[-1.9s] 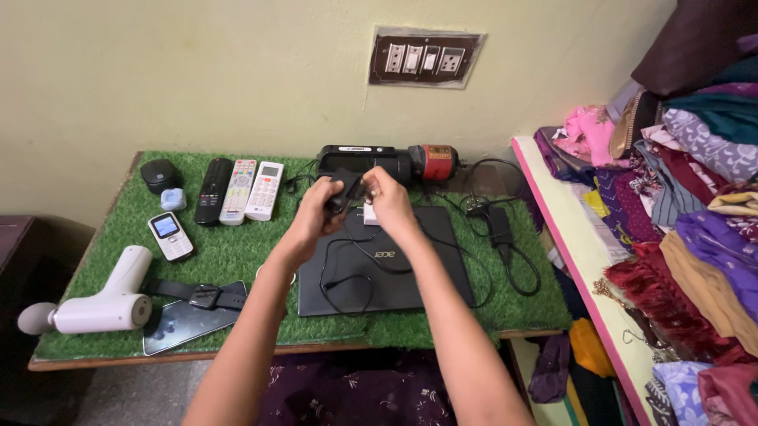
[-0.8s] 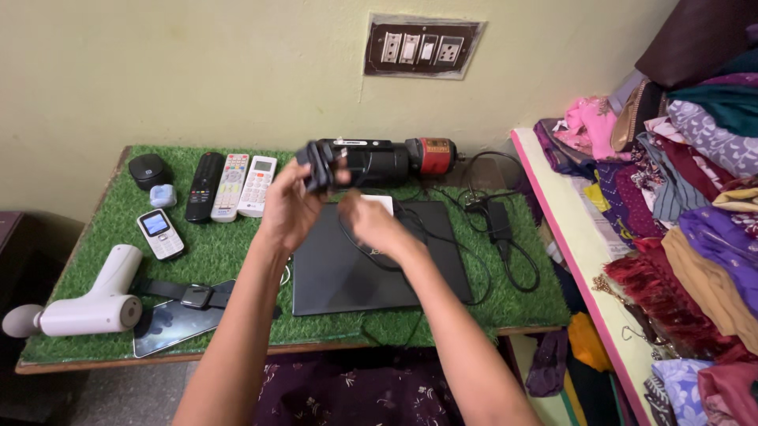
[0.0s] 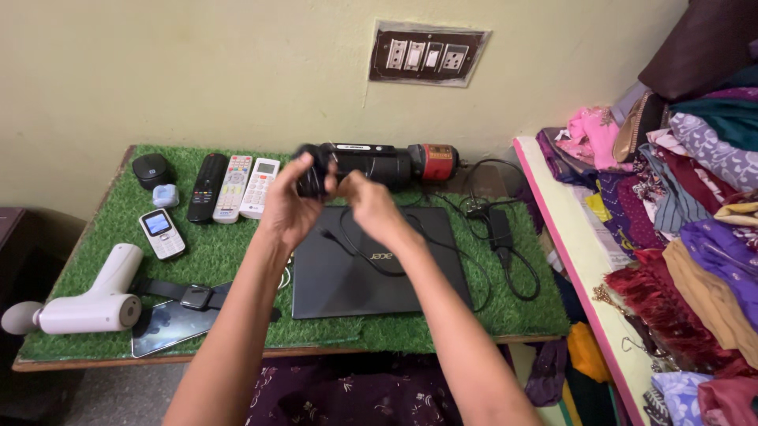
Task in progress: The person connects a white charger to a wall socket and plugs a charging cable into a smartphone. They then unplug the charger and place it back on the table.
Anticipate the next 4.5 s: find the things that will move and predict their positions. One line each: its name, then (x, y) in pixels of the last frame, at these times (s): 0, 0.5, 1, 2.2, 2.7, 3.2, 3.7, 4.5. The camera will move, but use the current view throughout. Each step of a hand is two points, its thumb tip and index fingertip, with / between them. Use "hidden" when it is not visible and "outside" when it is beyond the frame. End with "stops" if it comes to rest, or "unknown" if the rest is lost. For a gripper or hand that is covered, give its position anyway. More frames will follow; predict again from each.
black power adapter with cord: (313, 172) (302, 183) (311, 198) (300, 200) (303, 206) (299, 215) (276, 227) (232, 244)
left hand: (307, 157)/(319, 155) (323, 185)/(297, 176) (303, 171)/(317, 185) (292, 178)/(297, 181) (285, 188)/(296, 186) (288, 195)/(296, 187) (261, 205)/(271, 206) (223, 224)/(213, 224)
right hand: (353, 193)/(343, 187) (333, 196)/(334, 192) (341, 180)/(345, 173) (322, 200)/(319, 184) (318, 206)/(319, 196) (319, 214)/(315, 206) (291, 225)/(285, 221) (255, 254)/(251, 241)

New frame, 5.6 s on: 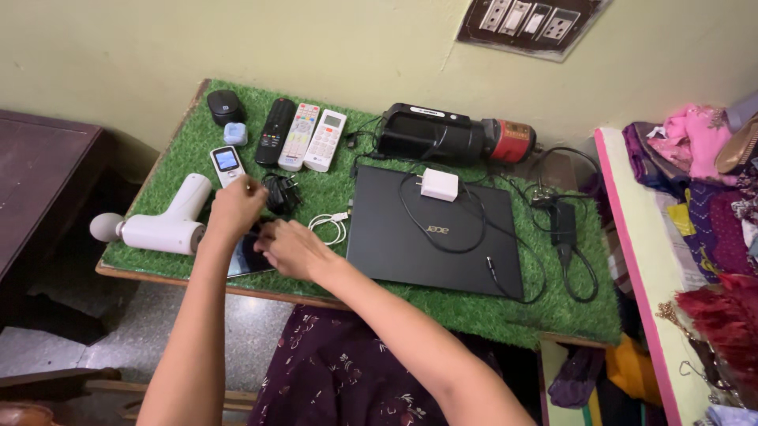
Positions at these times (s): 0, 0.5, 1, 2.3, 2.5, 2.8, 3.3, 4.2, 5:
smartphone with gold back: (246, 254) (245, 260) (248, 274) (386, 203) (393, 187) (399, 177) (398, 176) (403, 175) (405, 176)
left hand: (263, 190)/(254, 188) (254, 206)/(240, 209) (254, 206)/(233, 211) (367, 201)/(368, 202) (376, 189)/(378, 180) (384, 181)/(384, 170) stops
right hand: (268, 253)/(259, 249) (262, 285)/(252, 241) (269, 304)/(272, 260) (401, 215)/(410, 152) (408, 192)/(416, 161) (413, 187)/(414, 176) (412, 188)/(412, 177) (408, 193)/(413, 179) (408, 195)/(416, 181)

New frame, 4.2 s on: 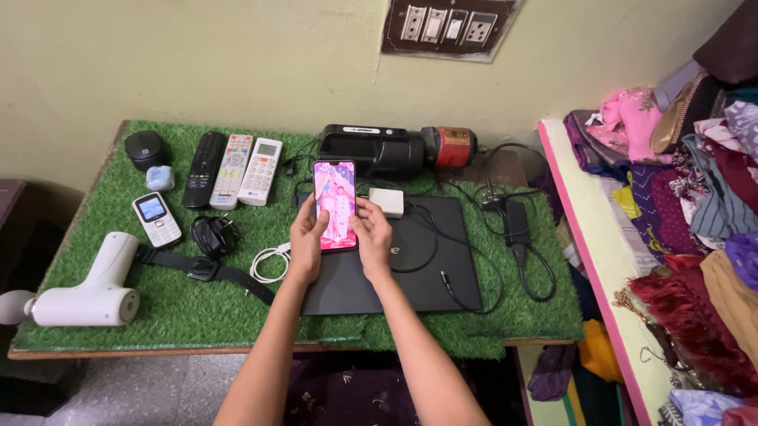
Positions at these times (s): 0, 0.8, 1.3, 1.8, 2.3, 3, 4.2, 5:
smartphone with gold back: (335, 205) (337, 206) (337, 206) (334, 206) (329, 206) (317, 216) (303, 191) (309, 193)
left hand: (327, 211)/(322, 191) (327, 213)/(323, 192) (328, 212)/(325, 191) (323, 212)/(322, 193) (317, 213)/(316, 195) (299, 208)/(299, 196) (277, 189)/(308, 170) (283, 192)/(317, 175)
right hand: (352, 216)/(356, 201) (352, 219)/(359, 202) (353, 219)/(360, 203) (351, 219)/(355, 205) (407, 258)/(422, 244) (412, 224)/(420, 221) (352, 206)/(349, 214) (338, 218)/(342, 239)

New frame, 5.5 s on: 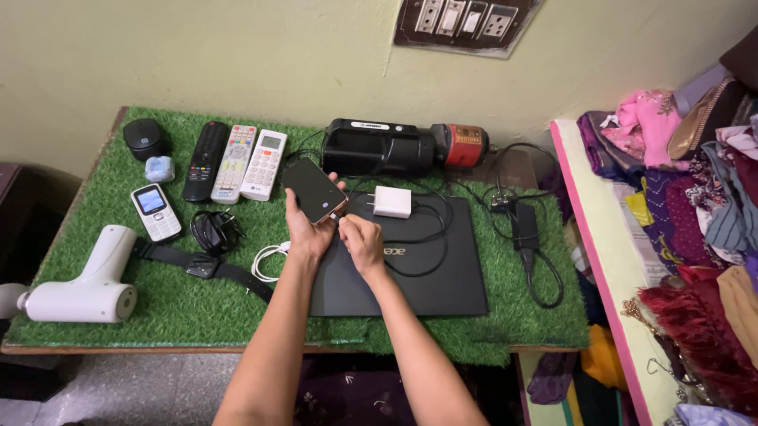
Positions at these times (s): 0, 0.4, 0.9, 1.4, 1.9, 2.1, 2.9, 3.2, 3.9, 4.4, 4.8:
left hand: (285, 189)/(323, 173) (284, 188)/(325, 173) (278, 191)/(314, 172) (299, 187)/(305, 180) (316, 191)/(315, 167) (336, 215)/(323, 169) (322, 209)/(310, 169) stops
right hand: (344, 217)/(346, 238) (347, 215)/(345, 237) (348, 215)/(348, 235) (347, 213)/(345, 223) (357, 211)/(354, 232) (361, 209)/(355, 226) (351, 216)/(351, 238) (350, 216)/(351, 238) (348, 212)/(351, 213) (343, 218)/(350, 225) (342, 218)/(351, 227)

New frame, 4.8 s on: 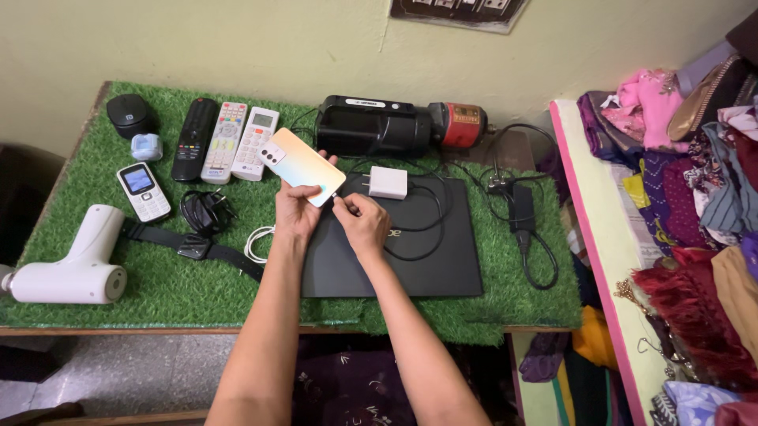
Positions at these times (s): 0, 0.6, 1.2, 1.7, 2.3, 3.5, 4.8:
smartphone with gold back: (302, 167) (301, 165) (302, 163) (301, 173) (300, 195) (328, 217) (340, 220)
white charger: (388, 182) (388, 182) (388, 182) (388, 182) (388, 182) (388, 182) (393, 197)
black charging cable: (429, 245) (429, 244) (430, 244) (431, 246) (432, 254) (407, 284) (412, 287)
left hand: (317, 193)/(298, 149) (317, 192)/(302, 148) (320, 191)/(304, 148) (320, 198)/(308, 168) (318, 223)/(302, 190) (344, 241)/(309, 228) (401, 228)/(371, 187)
right hand: (336, 200)/(345, 209) (335, 198)/(339, 208) (336, 198)/(342, 208) (343, 190)/(346, 208) (347, 209)/(353, 215) (360, 223)/(365, 216) (406, 188)/(407, 189)

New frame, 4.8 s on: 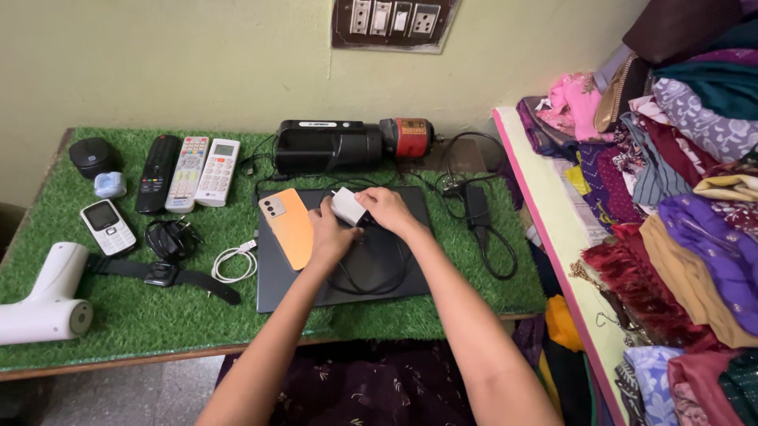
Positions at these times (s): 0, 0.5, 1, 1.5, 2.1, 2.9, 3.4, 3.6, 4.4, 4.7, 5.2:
white charger: (348, 206) (348, 201) (367, 165) (400, 133) (416, 114) (423, 71) (426, 62) (426, 59) (427, 49) (427, 47) (429, 43)
black charging cable: (374, 288) (378, 289) (384, 290) (391, 283) (404, 258) (413, 225) (407, 196) (404, 188) (403, 177) (403, 175) (403, 170)
left hand: (359, 234)/(327, 199) (356, 225)/(328, 193) (367, 195)/(345, 149) (394, 161)/(386, 125) (412, 133)/(400, 107) (419, 87)/(408, 65) (422, 76)/(411, 55) (424, 73)/(412, 52) (415, 59)/(414, 40) (410, 70)/(416, 37) (417, 62)/(417, 33)
right hand: (358, 195)/(361, 197) (359, 192)/(361, 190) (381, 159)/(380, 154) (416, 129)/(413, 126) (433, 110)/(429, 109) (436, 75)/(436, 68) (438, 67)/(438, 60) (438, 64)/(437, 58) (428, 63)/(436, 45) (429, 61)/(437, 44) (433, 56)/(439, 37)

